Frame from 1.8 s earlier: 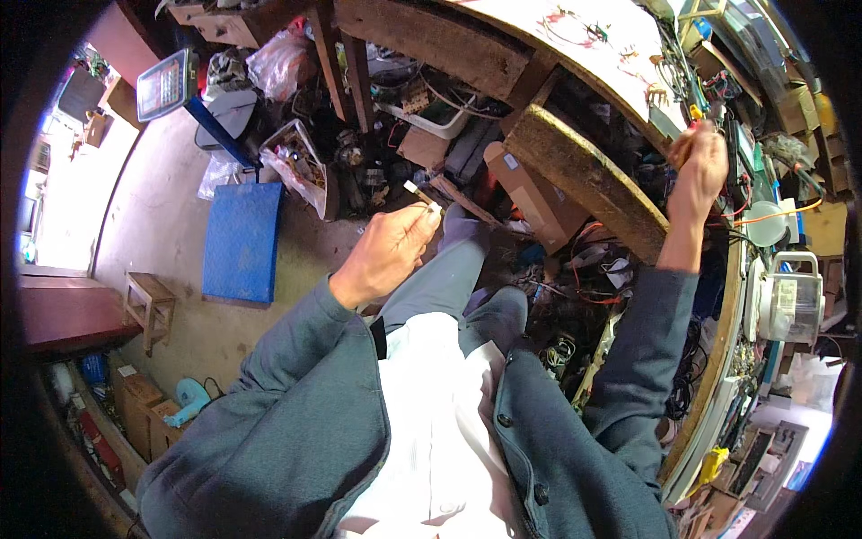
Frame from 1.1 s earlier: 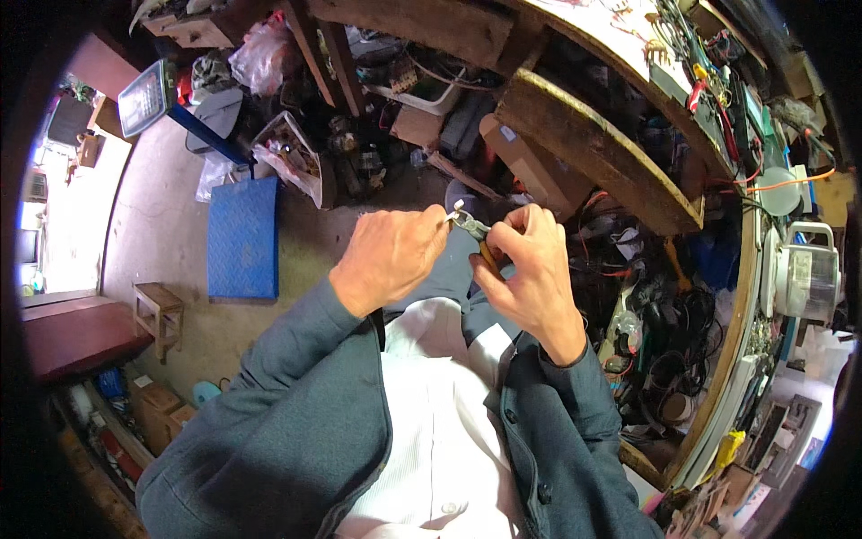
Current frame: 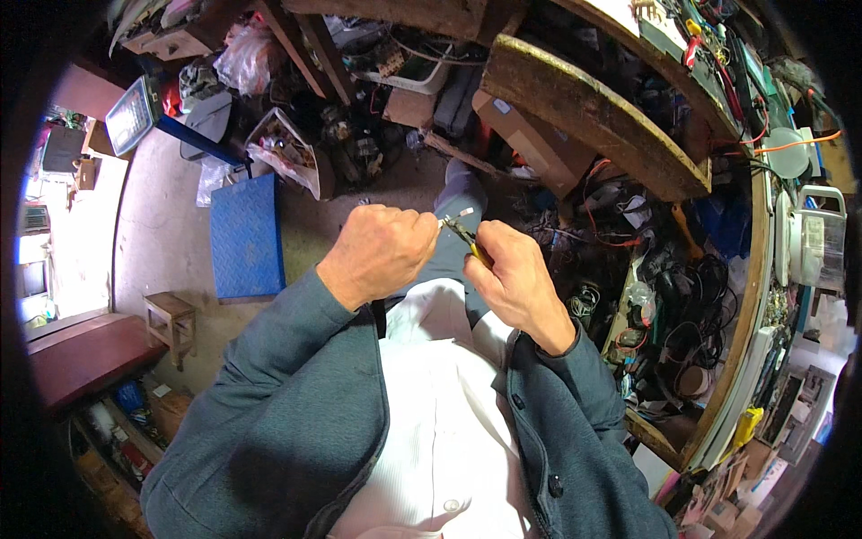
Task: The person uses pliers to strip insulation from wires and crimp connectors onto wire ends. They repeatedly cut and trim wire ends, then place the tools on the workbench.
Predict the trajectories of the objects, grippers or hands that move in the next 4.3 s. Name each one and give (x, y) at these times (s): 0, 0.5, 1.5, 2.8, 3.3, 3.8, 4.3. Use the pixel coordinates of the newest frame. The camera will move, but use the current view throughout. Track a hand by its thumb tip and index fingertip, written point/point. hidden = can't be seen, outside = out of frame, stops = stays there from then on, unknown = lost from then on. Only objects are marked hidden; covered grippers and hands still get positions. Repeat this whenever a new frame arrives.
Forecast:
small yellow-handled pliers: (470, 241) (469, 248) (472, 228) (471, 231) (471, 232) (477, 236) (486, 250)
short wire with white connector: (453, 218) (445, 221) (464, 184) (460, 199) (461, 207) (465, 208) (479, 221)
left hand: (434, 237)/(415, 239) (435, 245)/(415, 245) (413, 190)/(417, 243) (442, 209)/(448, 219) (435, 206)/(444, 212) (438, 220)/(443, 207) (448, 240)/(452, 209)
right hand: (474, 258)/(492, 256) (472, 259)/(489, 258) (457, 235)/(475, 253) (461, 245)/(479, 259) (457, 248)/(457, 256) (459, 240)/(478, 269) (466, 250)/(487, 268)

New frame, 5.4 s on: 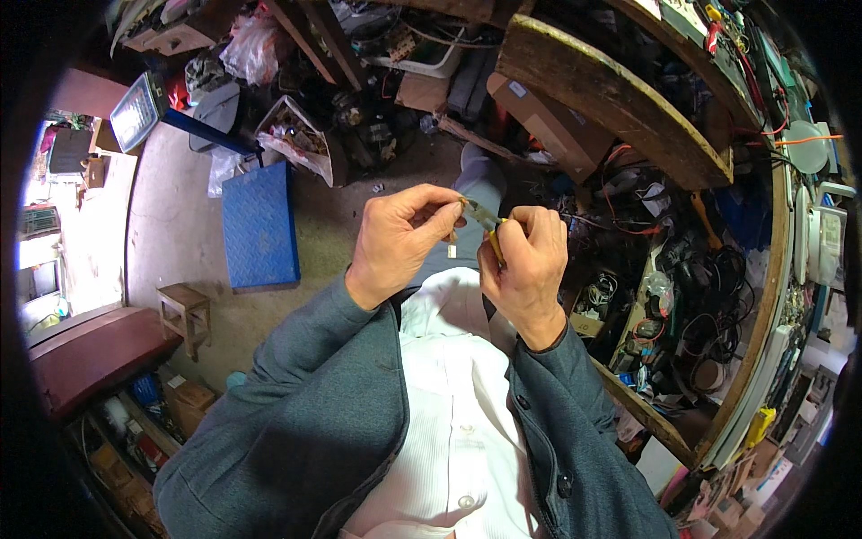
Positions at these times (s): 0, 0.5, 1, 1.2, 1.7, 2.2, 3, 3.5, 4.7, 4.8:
small yellow-handled pliers: (492, 229) (487, 230) (494, 242) (489, 242) (485, 241) (479, 244) (480, 236) (479, 228) (499, 234) (496, 234)
short wire with white connector: (454, 229) (452, 239) (466, 244) (460, 248) (448, 253) (430, 249) (421, 188) (452, 188) (468, 212) (467, 212)
left hand: (455, 208)/(462, 203) (457, 222)/(465, 218) (470, 225)/(464, 229) (464, 230)/(458, 254) (455, 217)/(451, 253) (441, 214)/(434, 254) (409, 165)/(435, 180) (448, 200)/(452, 185) (460, 221)/(466, 209) (460, 221)/(465, 211)
right hand: (493, 243)/(505, 242) (495, 242)/(505, 251) (476, 263)/(486, 268) (481, 271)/(478, 263) (483, 255)/(502, 259) (462, 274)/(490, 275) (468, 254)/(491, 254) (461, 256)/(477, 261) (494, 247)/(511, 249) (491, 248)/(509, 250)

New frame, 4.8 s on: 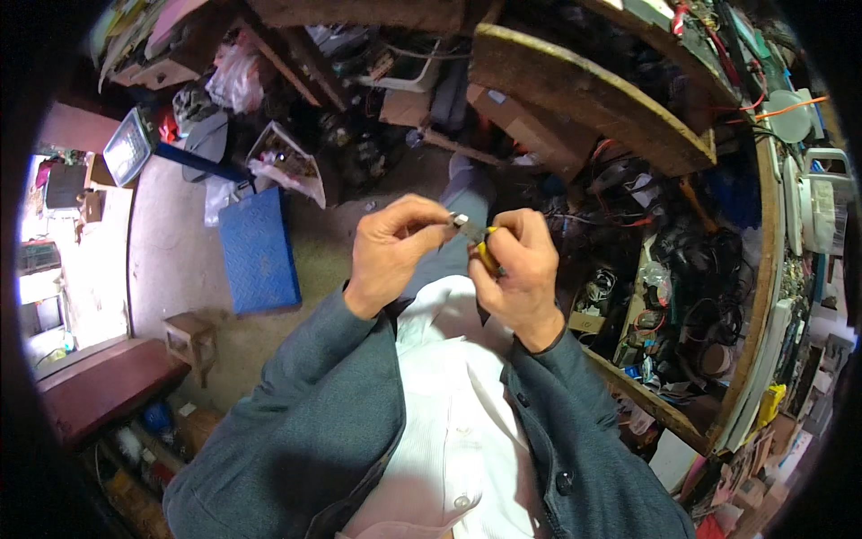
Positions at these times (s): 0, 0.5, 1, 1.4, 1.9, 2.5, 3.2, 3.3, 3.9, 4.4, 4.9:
small yellow-handled pliers: (482, 240) (486, 229) (485, 226) (447, 222) (416, 247) (426, 242) (435, 205) (436, 204) (413, 212) (417, 217) (439, 193)
red-handled shears: (690, 22) (690, 22) (690, 22) (690, 22) (690, 22) (729, 36) (504, 158) (491, 170) (777, 74) (740, 66) (535, 166)
short wire with white connector: (453, 221) (463, 207) (458, 201) (441, 187) (419, 200) (434, 194) (448, 151) (449, 149) (419, 164) (425, 169) (455, 134)
left hand: (447, 231)/(451, 220) (458, 209)/(462, 204) (450, 203)/(458, 203) (435, 195)/(442, 196) (411, 207)/(415, 210) (427, 197)/(430, 202) (440, 159)/(443, 161) (439, 158)/(443, 160) (416, 170)/(421, 172) (417, 176)/(422, 177) (444, 145)/(447, 144)
right hand: (479, 254)/(497, 254) (475, 241)/(490, 245) (475, 235)/(488, 234) (490, 217)/(502, 207) (657, 20)/(698, 25) (731, 54)/(743, 56) (509, 228)/(484, 175) (499, 242)/(472, 189) (731, 94)/(751, 63) (716, 100)/(708, 70) (553, 263)/(495, 188)

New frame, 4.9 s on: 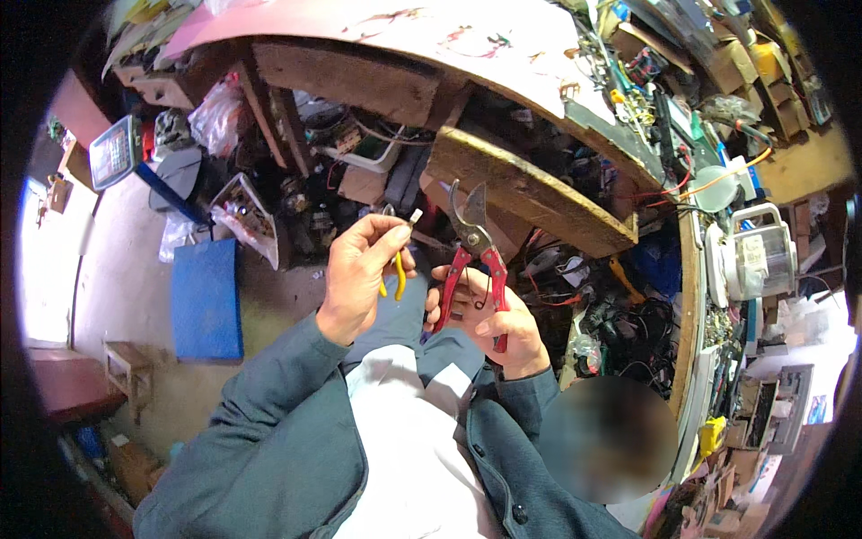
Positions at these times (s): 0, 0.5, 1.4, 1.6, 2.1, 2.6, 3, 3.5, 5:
small yellow-handled pliers: (393, 269) (397, 286) (388, 294) (387, 297) (387, 303) (381, 306) (377, 308) hidden (371, 286)
red-handled shears: (474, 253) (427, 274) (414, 283) (417, 284) (417, 290) (411, 291) (412, 292) (414, 294) (410, 309)
short wire with white connector: (412, 221) (406, 236) (398, 248) (402, 249) (405, 254) (399, 255) (396, 257) (400, 261) (384, 269)
left hand: (402, 229)/(404, 228) (401, 244)/(406, 242) (393, 263)/(405, 260) (394, 266)/(406, 261) (395, 271)/(407, 265) (391, 269)/(400, 265) (390, 274)/(395, 271) (393, 278)/(399, 275) (386, 283)/(382, 279)
right hand: (484, 331)/(440, 269) (434, 326)/(445, 269) (430, 336)/(447, 275) (432, 337)/(447, 277) (429, 337)/(443, 285) (426, 337)/(435, 291) (426, 339)/(437, 288) (431, 342)/(443, 296) (414, 359)/(401, 325)

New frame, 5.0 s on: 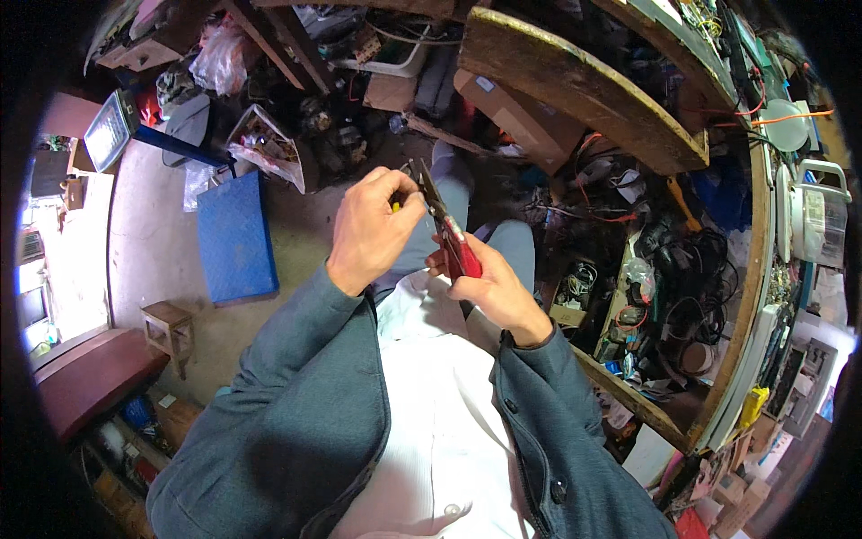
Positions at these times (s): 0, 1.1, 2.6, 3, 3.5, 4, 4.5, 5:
small yellow-handled pliers: (397, 203) (392, 179) (396, 254) (402, 254) (404, 257) stops
left hand: (415, 198)/(410, 194) (410, 199)/(399, 194) (401, 195)/(419, 202) (405, 193)/(418, 203) stops
right hand: (452, 286)/(437, 246) (448, 277)/(470, 214) (453, 279)/(457, 215) (452, 281)/(457, 218) (445, 286)/(453, 221) stops

